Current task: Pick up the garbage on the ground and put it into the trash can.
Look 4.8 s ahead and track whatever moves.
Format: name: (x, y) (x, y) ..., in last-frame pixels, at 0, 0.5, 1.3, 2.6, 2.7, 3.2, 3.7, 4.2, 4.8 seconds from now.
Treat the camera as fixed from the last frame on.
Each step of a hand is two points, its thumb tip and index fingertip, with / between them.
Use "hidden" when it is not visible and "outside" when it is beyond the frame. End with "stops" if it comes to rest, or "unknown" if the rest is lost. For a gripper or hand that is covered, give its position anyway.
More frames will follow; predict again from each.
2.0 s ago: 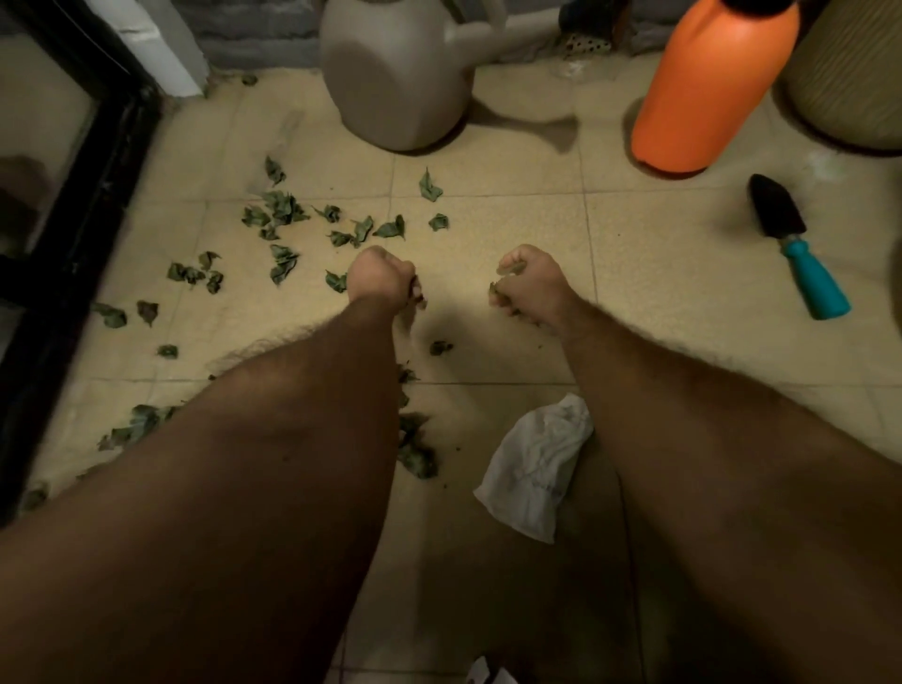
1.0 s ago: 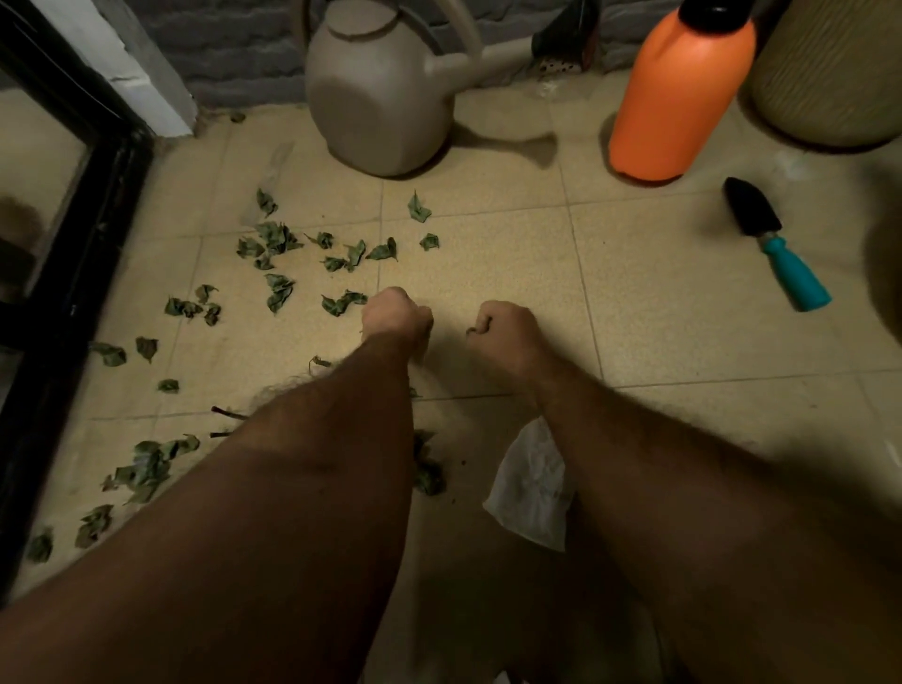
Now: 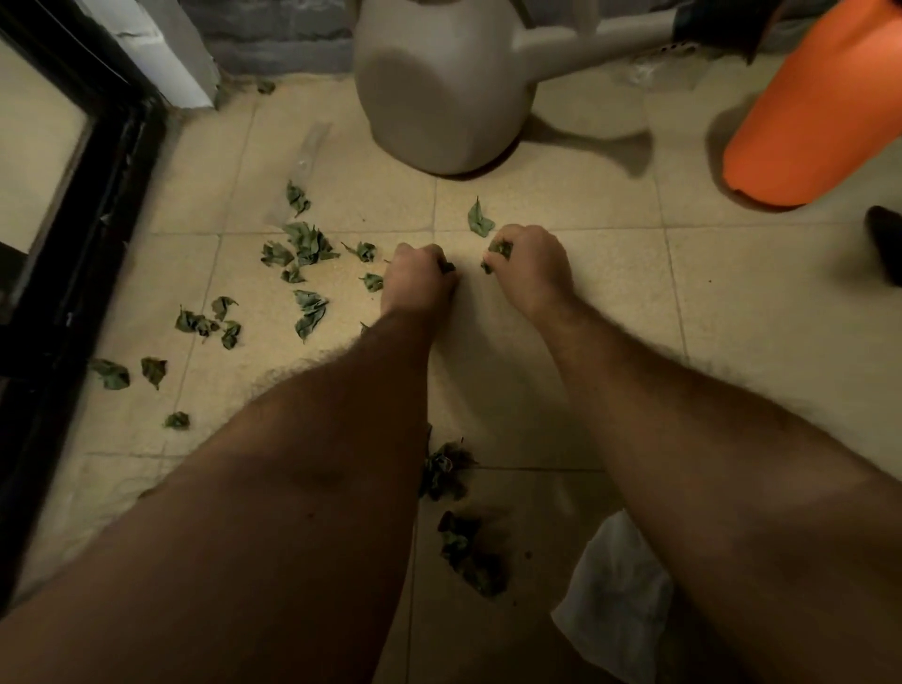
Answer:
handful of dried green leaves: (445, 265) hidden hidden (565, 294) (573, 171) hidden hidden hidden hidden
handful of dried green leaves: (499, 252) (532, 260) (601, 303) (733, 307) outside hidden hidden hidden hidden
left hand: (453, 266)/(438, 259) (449, 234)/(450, 216) (514, 267)/(502, 260) (502, 218)/(562, 240) (497, 74)/(575, 61) unknown
right hand: (487, 250)/(492, 244) (518, 267)/(521, 265) (596, 276)/(587, 276) (791, 185)/(756, 247) outside unknown

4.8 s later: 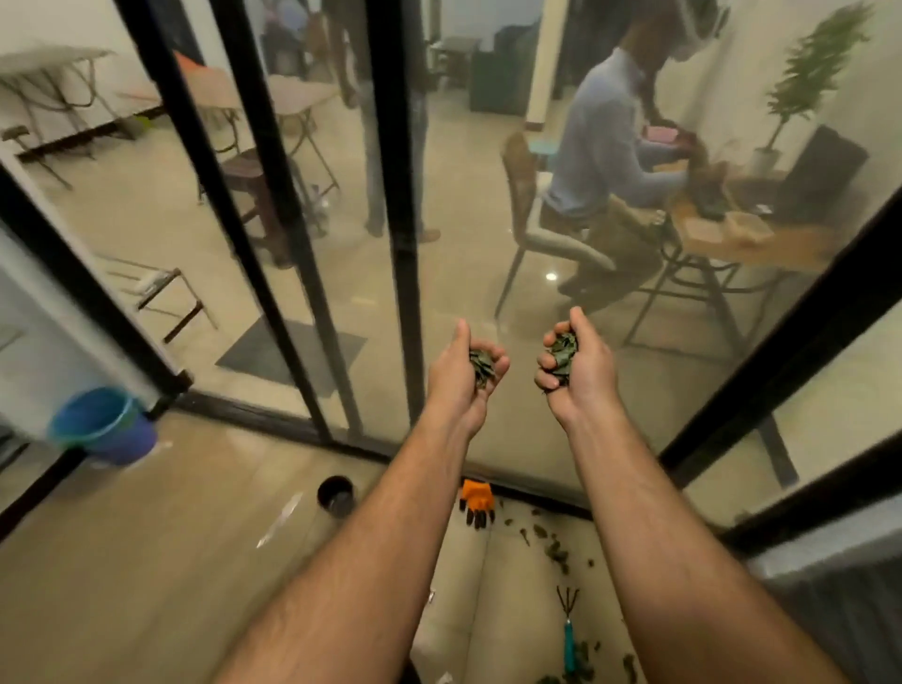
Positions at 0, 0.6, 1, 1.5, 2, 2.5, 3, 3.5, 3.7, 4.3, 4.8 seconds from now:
handful of dried green leaves: (482, 368) (213, 433) outside outside outside outside outside (11, 389) (41, 406) hidden hidden
handful of dried green leaves: (562, 357) (298, 394) (67, 368) outside outside outside outside (36, 379) (66, 403) hidden hidden
left hand: (467, 322)/(485, 344) (167, 386)/(197, 408) outside outside outside outside outside (15, 376)/(20, 380) (46, 392)/(53, 399) (45, 390)/(65, 409) (33, 341)/(49, 363)
right hand: (567, 311)/(558, 332) (286, 351)/(283, 373) (50, 329)/(44, 350) outside outside outside outside (54, 365)/(39, 370) (81, 392)/(71, 395) (104, 396)/(104, 406) (76, 352)/(93, 369)

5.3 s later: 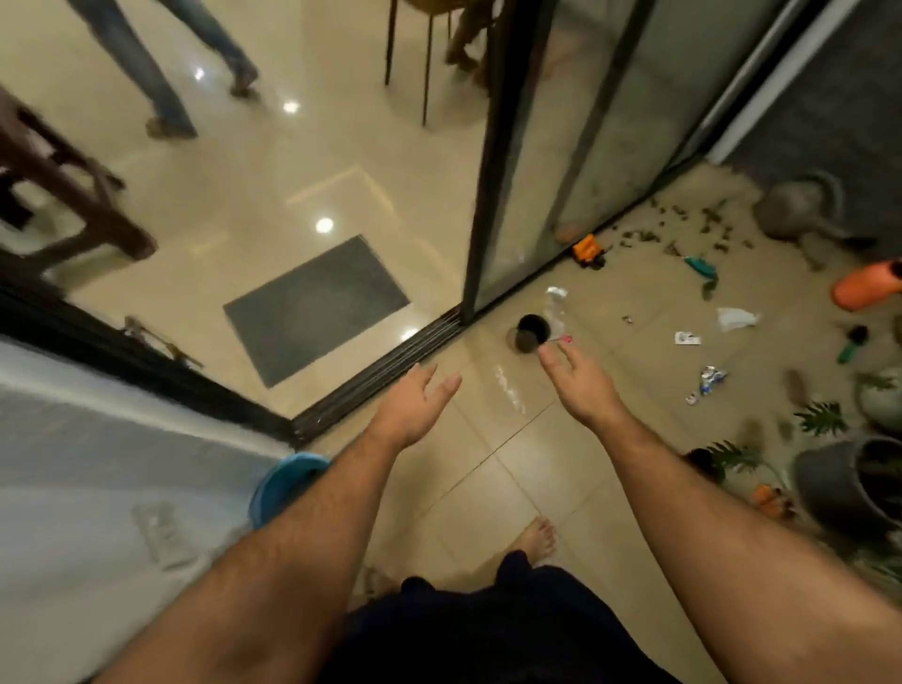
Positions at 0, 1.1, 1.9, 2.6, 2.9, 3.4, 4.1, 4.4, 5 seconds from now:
left hand: (456, 377)/(433, 366) (804, 223)/(768, 212) outside/(901, 138) (886, 106)/(846, 114) (822, 136)/(791, 142) (769, 211)/(747, 210) (742, 205)/(728, 198) (727, 200)/(721, 196) (722, 199)/(715, 196)
right hand: (539, 341)/(554, 345) (862, 245)/(869, 263) outside (880, 123)/(879, 134) (808, 156)/(808, 163) (758, 226)/(759, 225) (745, 199)/(743, 197) (724, 199)/(726, 200) (745, 174)/(740, 172)

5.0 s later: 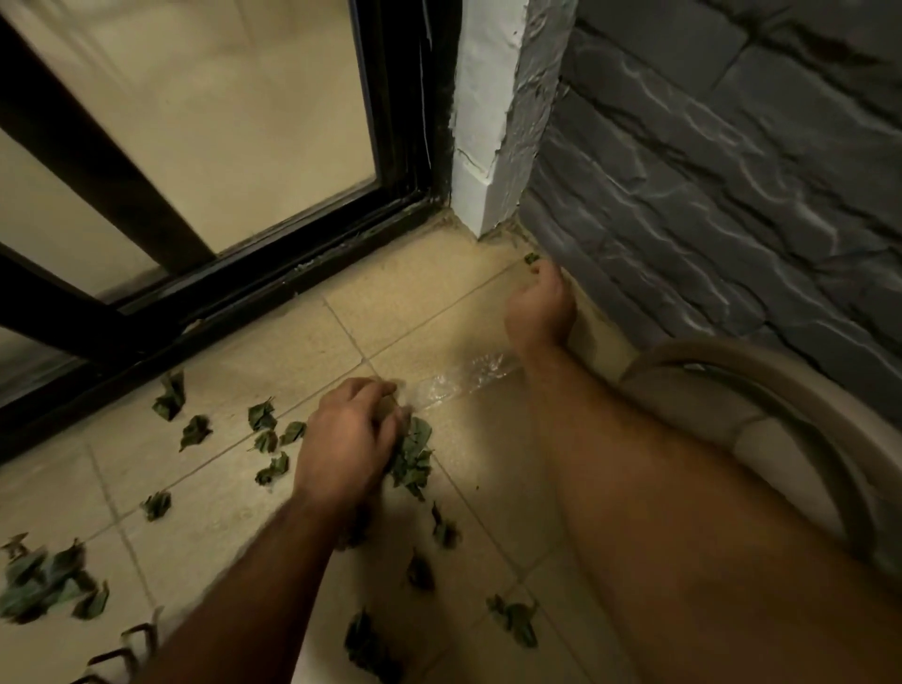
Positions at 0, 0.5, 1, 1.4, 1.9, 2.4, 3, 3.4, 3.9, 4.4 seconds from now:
bunch of crumpled green leaves: hidden hidden hidden (365, 672) outside outside (301, 559) (329, 554) (309, 550) (335, 533)
bunch of crumpled green leaves: hidden hidden (531, 560) (508, 660) outside (448, 658) (457, 647) (462, 578) (449, 580) (442, 511)
left hand: (401, 409)/(397, 381) (365, 430)/(365, 402) (375, 587)/(376, 563) (329, 641)/(327, 599) outside/(354, 615) (313, 678)/(319, 664) (313, 542)/(314, 531) (344, 556)/(330, 530) (313, 544)/(319, 496) (353, 524)/(348, 524)
right hand: (535, 285)/(528, 272) (545, 277)/(548, 270) (506, 526)/(501, 535) (480, 636)/(510, 610) outside (422, 594)/(434, 601) (443, 606)/(451, 588) (431, 535)/(456, 540) (437, 549)/(441, 547) (411, 476)/(434, 489)

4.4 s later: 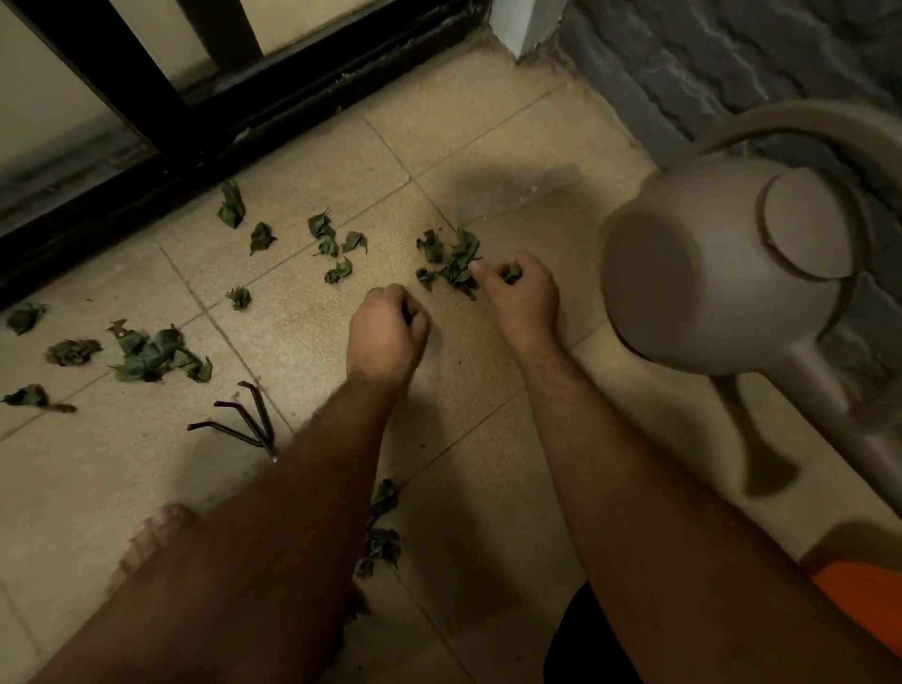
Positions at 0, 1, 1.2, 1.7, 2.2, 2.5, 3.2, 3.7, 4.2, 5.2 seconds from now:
bunch of crumpled green leaves: (407, 312) (392, 286) (378, 289) (426, 248) (393, 277) (370, 295) (282, 401) (305, 381) (303, 423) (278, 473)
bunch of crumpled green leaves: (510, 274) (520, 283) (474, 298) (514, 281) (513, 259) (470, 243) (464, 305) (494, 259) (443, 296) (403, 494)
left hand: (420, 308)/(415, 310) (404, 281)/(402, 283) (396, 286)/(396, 275) (443, 255)/(430, 227) (396, 271)/(390, 271) (384, 288)/(374, 291) (314, 375)/(322, 382) (334, 356)/(340, 377) (340, 408)/(332, 417) (288, 430)/(302, 458)
right hand: (472, 265)/(491, 278) (490, 284)/(505, 287) (453, 303)/(477, 292) (493, 291)/(496, 270) (479, 238)/(498, 270) (454, 236)/(484, 238) (440, 316)/(469, 288) (474, 263)/(480, 253) (430, 302)/(434, 312) (374, 510)/(393, 508)

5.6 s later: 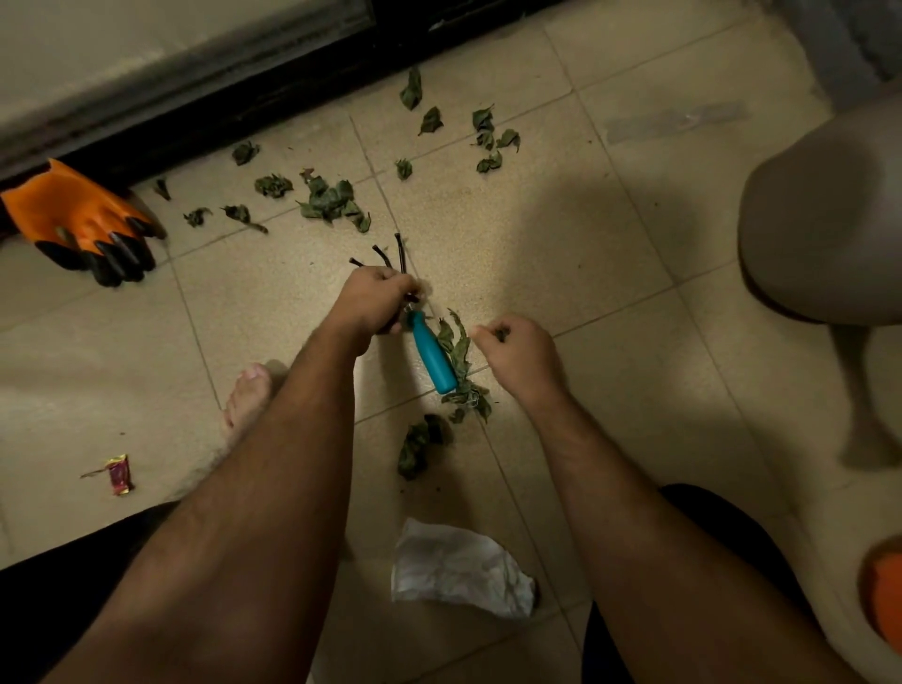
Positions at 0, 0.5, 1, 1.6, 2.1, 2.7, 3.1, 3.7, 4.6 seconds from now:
bunch of crumpled green leaves: (407, 302) (414, 276) (459, 102) hidden hidden hidden hidden hidden hidden
bunch of crumpled green leaves: (500, 334) (508, 316) (624, 113) hidden hidden hidden hidden hidden hidden
left hand: (413, 280)/(417, 294) (408, 217)/(419, 252) (452, 9)/(449, 47) unknown
right hand: (471, 326)/(483, 342) (516, 286)/(510, 292) (649, 51)/(657, 44) unknown

